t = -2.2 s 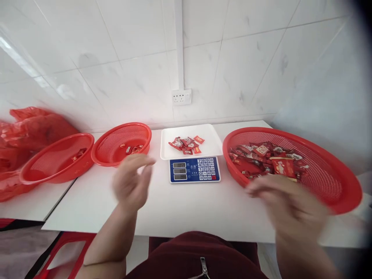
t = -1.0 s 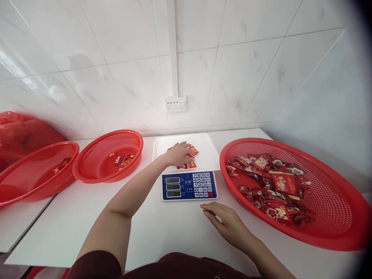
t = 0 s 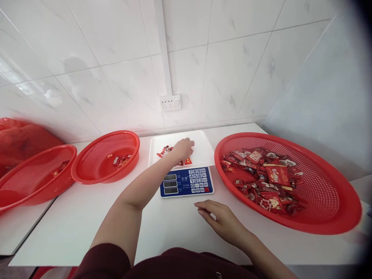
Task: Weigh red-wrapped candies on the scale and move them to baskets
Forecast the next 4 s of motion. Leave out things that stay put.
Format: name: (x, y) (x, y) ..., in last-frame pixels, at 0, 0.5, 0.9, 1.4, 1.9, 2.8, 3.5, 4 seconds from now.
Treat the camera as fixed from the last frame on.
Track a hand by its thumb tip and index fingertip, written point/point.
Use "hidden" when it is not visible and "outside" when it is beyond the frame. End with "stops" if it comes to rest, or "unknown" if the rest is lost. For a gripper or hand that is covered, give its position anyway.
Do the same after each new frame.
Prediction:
left hand: (192, 149)/(194, 147) (177, 156)/(183, 153) (171, 169)/(174, 158) (201, 224)/(204, 227) (199, 218)/(202, 218) stops
right hand: (201, 211)/(193, 207) (199, 210)/(191, 207) (197, 207)/(190, 206) (257, 166)/(250, 164) (244, 163)/(234, 154) (284, 169)/(279, 158) (279, 164)/(274, 159) (246, 171)/(241, 173)

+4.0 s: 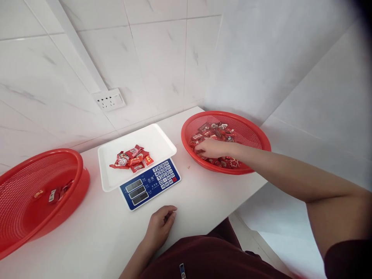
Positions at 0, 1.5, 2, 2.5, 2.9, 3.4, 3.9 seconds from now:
left hand: (174, 213)/(177, 210) (101, 211)/(107, 204) (71, 208)/(71, 199) (82, 224)/(78, 217) (175, 215)/(180, 210) (180, 216)/(184, 211) (178, 214)/(182, 212)
right hand: (199, 152)/(197, 155) (186, 184)/(181, 182) (192, 182)/(186, 181) (217, 183)/(211, 181) (214, 183)/(208, 184) (221, 185)/(214, 179) (213, 154)/(205, 146)

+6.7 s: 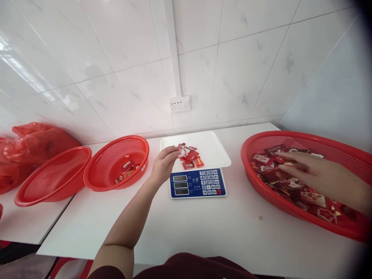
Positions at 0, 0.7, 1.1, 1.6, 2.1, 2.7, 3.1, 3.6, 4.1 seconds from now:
large red candy packet with cartoon print: hidden (196, 170) (195, 171) (171, 155) stops
left hand: (175, 157)/(181, 154) (196, 172)/(191, 158) (190, 167)/(188, 165) (162, 148)/(162, 151) (182, 161)/(181, 154) (206, 161)/(201, 144) (200, 158)/(197, 149) (185, 160)/(188, 155) (186, 155)/(188, 149)
right hand: (279, 165)/(275, 156) (204, 164)/(204, 165) (206, 160)/(208, 170) (211, 160)/(210, 171) (227, 190)/(223, 192) (223, 206)/(217, 205) (224, 210)/(218, 207) stops

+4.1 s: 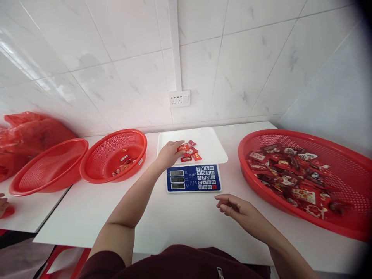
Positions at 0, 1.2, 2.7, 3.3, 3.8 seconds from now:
small red-wrapped candy: hidden (210, 178) (211, 179) (205, 186) (209, 187)
white tissue: hidden hidden hidden (218, 188) (225, 183)
left hand: (184, 151)/(186, 145) (200, 177)/(209, 176) (211, 180)/(209, 174) (213, 192)/(212, 192) (210, 191)/(208, 186)
right hand: (220, 205)/(215, 201) (221, 187)/(211, 182) unknown

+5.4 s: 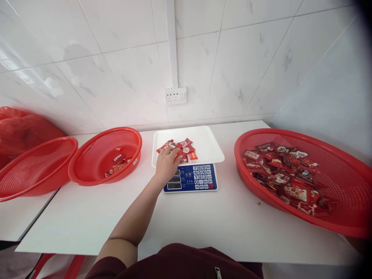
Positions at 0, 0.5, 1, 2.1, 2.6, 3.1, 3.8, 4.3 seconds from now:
large red candy packet with cartoon print: (165, 147) (165, 147) (165, 147) (194, 162) (199, 179) (204, 179) (170, 154) hidden
left hand: (181, 155)/(182, 150) (184, 143)/(185, 152) (172, 155)/(173, 159) (192, 164)/(189, 148) (194, 163)/(198, 168) (201, 179)/(197, 165) (173, 153)/(172, 143) (182, 147)/(182, 143)

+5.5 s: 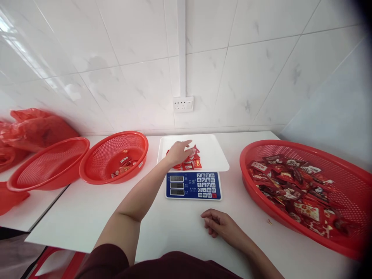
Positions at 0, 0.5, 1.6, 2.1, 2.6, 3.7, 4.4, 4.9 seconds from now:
red plastic basket with white label: (114, 157) (115, 159) (45, 221) (52, 168) stops
red plastic basket: (49, 164) (49, 164) (49, 164) (78, 157) (96, 151) (126, 154) stops
large red candy packet with cartoon print: (171, 155) (171, 155) (171, 155) (171, 155) (171, 155) (172, 155) (134, 158) (134, 158)
left hand: (193, 150)/(193, 142) (139, 169)/(142, 160) (105, 164)/(98, 160) unknown
right hand: (205, 217)/(202, 219) (205, 217)/(201, 216) (205, 218)/(200, 214) (206, 213)/(202, 211) (207, 210)/(202, 208) (208, 213)/(203, 210) stops

